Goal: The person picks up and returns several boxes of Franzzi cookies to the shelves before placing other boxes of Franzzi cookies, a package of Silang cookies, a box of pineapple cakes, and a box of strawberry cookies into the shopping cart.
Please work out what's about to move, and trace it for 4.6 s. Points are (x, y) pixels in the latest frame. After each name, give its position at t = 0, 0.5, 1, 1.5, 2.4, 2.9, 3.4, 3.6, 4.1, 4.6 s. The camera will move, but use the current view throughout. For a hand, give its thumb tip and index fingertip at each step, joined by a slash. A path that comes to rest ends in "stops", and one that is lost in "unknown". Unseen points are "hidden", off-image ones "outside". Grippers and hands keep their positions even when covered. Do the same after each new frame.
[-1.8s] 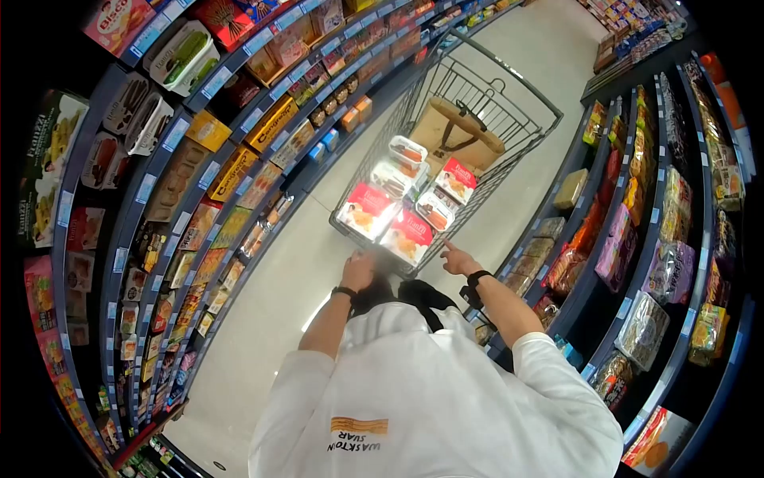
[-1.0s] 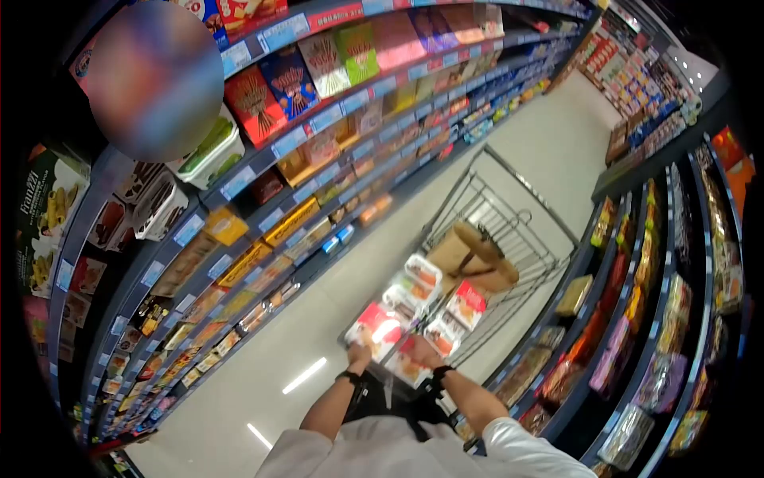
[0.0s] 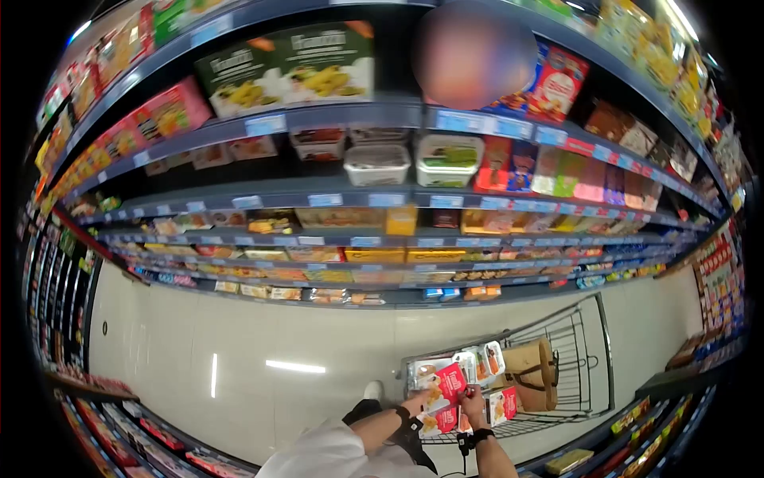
red Franzzi cookie box: (443, 387) (425, 401) (336, 420) (221, 332) (231, 164) (241, 161) (239, 158) (240, 156) (244, 155) (249, 157)
left hand: (432, 392)/(434, 393) (400, 396)/(409, 393) (315, 444)/(313, 426) (208, 359)/(205, 341) (210, 183)/(211, 170) (220, 172)/(220, 161) (223, 174)/(221, 165) (228, 171)/(223, 157) (237, 163)/(230, 150) (243, 162)/(240, 154)
right hand: (457, 392)/(467, 387) (455, 407)/(462, 396) (384, 444)/(384, 422) (253, 357)/(258, 337) (254, 176)/(266, 158) (262, 171)/(269, 152) (257, 174)/(267, 154) (254, 171)/(266, 149) (252, 169)/(263, 151) (252, 169)/(260, 152)

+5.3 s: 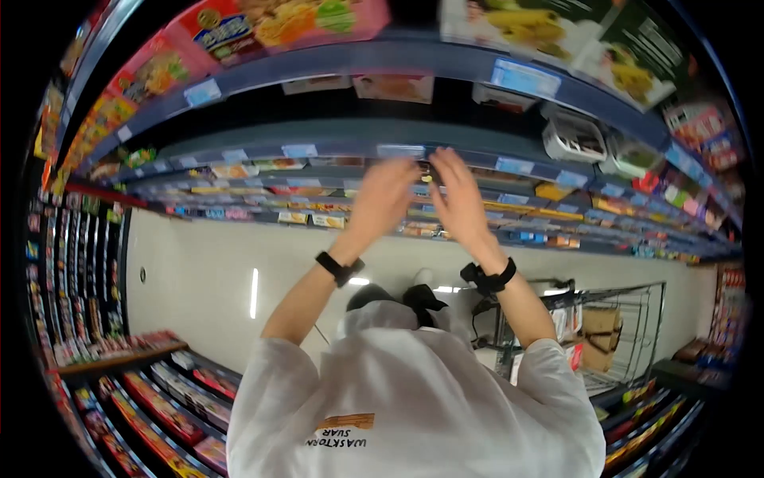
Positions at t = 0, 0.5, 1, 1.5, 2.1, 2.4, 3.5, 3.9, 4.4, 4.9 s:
red Franzzi cookie box: (524, 349) (524, 349) (524, 349) (524, 349) (514, 363) (514, 364) (466, 334) (404, 257) (392, 142) (398, 98)
left hand: (410, 194)/(416, 170) (449, 364)/(456, 361) (455, 388)/(457, 382) (517, 384)/(518, 378) (529, 359)/(528, 351) (531, 360)/(529, 352) (454, 359)/(450, 341) (343, 299)/(333, 270) (313, 172)/(297, 132) (354, 114)/(344, 82)
right hand: (440, 184)/(438, 157) (456, 370)/(458, 362) (472, 423)/(471, 419) (504, 425)/(503, 420) (533, 377)/(532, 379) (534, 372)/(532, 374) (470, 376)/(477, 360) (404, 313)/(427, 282) (373, 182)/(398, 147) (404, 117)/(421, 102)

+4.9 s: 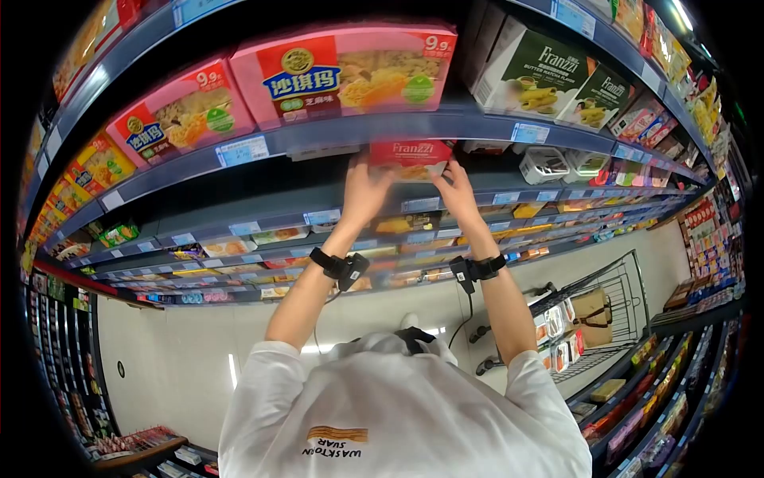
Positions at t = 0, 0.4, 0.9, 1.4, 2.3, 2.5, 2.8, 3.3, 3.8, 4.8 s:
left hand: (391, 175)/(377, 147) (399, 167)/(384, 144) (402, 165)/(381, 143) (397, 169)/(373, 139) (438, 382)/(438, 376) (463, 383)/(461, 377) (512, 388)/(513, 382) (564, 365)/(560, 363) (572, 344)/(569, 336) (582, 333)/(580, 323)
right hand: (432, 174)/(439, 159) (429, 174)/(438, 151) (425, 172)/(434, 145) (433, 177)/(447, 158) (480, 396)/(480, 394) (494, 414)/(493, 412) (522, 415)/(521, 412) (572, 374)/(570, 372) (581, 346)/(580, 351) (583, 352)/(579, 353)

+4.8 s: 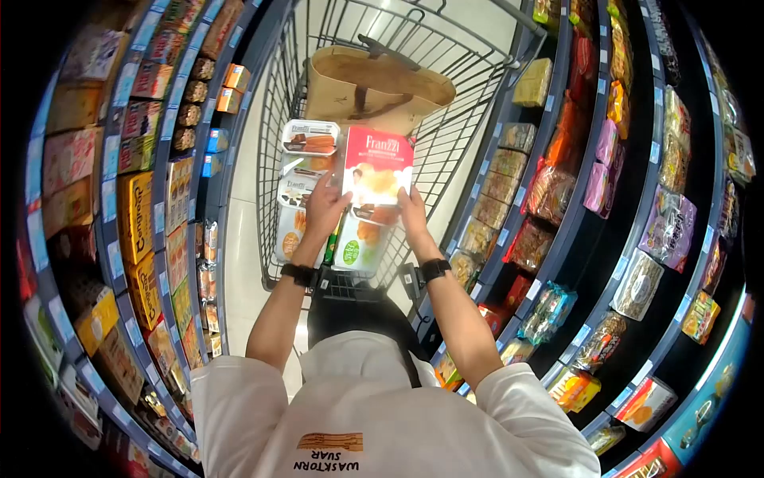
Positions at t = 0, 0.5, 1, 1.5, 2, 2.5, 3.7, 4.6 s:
red Franzzi cookie box: (377, 166) (314, 286) (251, 452) (230, 477) outside (146, 468) (143, 462) (141, 464)
left hand: (351, 195)/(336, 172) (313, 353)/(292, 343) (283, 467)/(269, 470) outside outside outside (158, 471)/(148, 468) (160, 470)/(155, 474)
right hand: (400, 189)/(401, 181) (358, 306)/(355, 282) (277, 459)/(261, 457) outside outside (149, 473)/(138, 462) stops

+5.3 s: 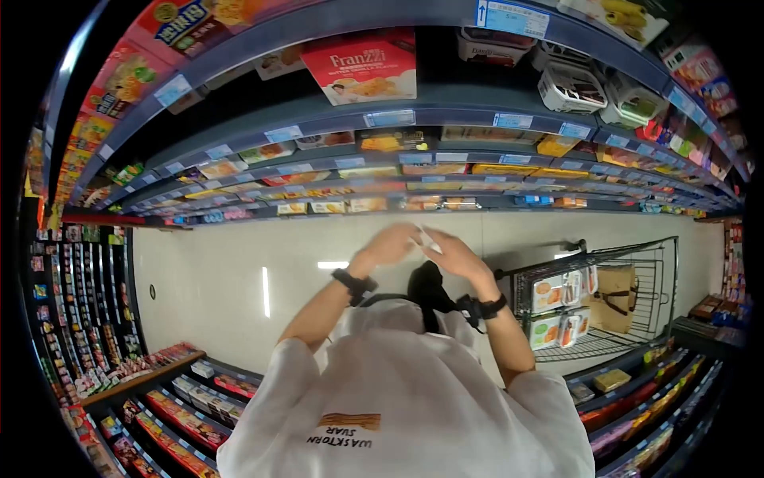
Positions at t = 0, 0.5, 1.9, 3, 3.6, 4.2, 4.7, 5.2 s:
white Franzzi tub with orange cookie picture: (569, 327) (569, 327) (572, 327) (576, 324) (529, 369) (538, 185) (514, 77) (510, 74)
left hand: (412, 245)/(417, 243) (399, 324)/(400, 320) (573, 328)/(577, 314) (565, 324)/(561, 323) (486, 387)/(486, 366) (505, 229)/(494, 193) (500, 108)/(476, 74) (498, 102)/(477, 71)
right hand: (426, 249)/(426, 226) (485, 359)/(483, 357) (577, 331)/(575, 333) (590, 332)/(588, 320) (555, 391)/(573, 355) (570, 206)/(571, 178) (539, 102)/(547, 85) (525, 105)/(542, 86)

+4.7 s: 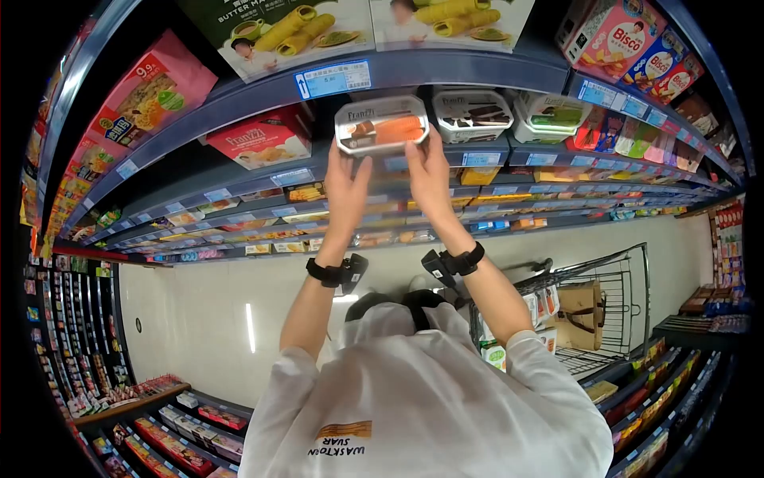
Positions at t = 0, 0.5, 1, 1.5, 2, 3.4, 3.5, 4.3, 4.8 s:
white Franzzi tub with orange cookie picture: (381, 124) (381, 121) (383, 119) (388, 118) (406, 101) stops
left hand: (368, 159)/(345, 130) (372, 151)/(354, 124) (374, 150)/(357, 122) (373, 151)/(359, 123) (368, 169)/(344, 141) (500, 394)/(497, 390) (510, 387)/(506, 385) (547, 313)/(546, 308) (552, 301)/(547, 286)
right hand: (409, 143)/(426, 121) (397, 149)/(423, 123) (393, 153)/(429, 124) (395, 155)/(434, 123) (400, 177)/(437, 138) (504, 421)/(504, 414) (511, 413)/(511, 407) (546, 343)/(543, 340) (552, 313)/(556, 311)

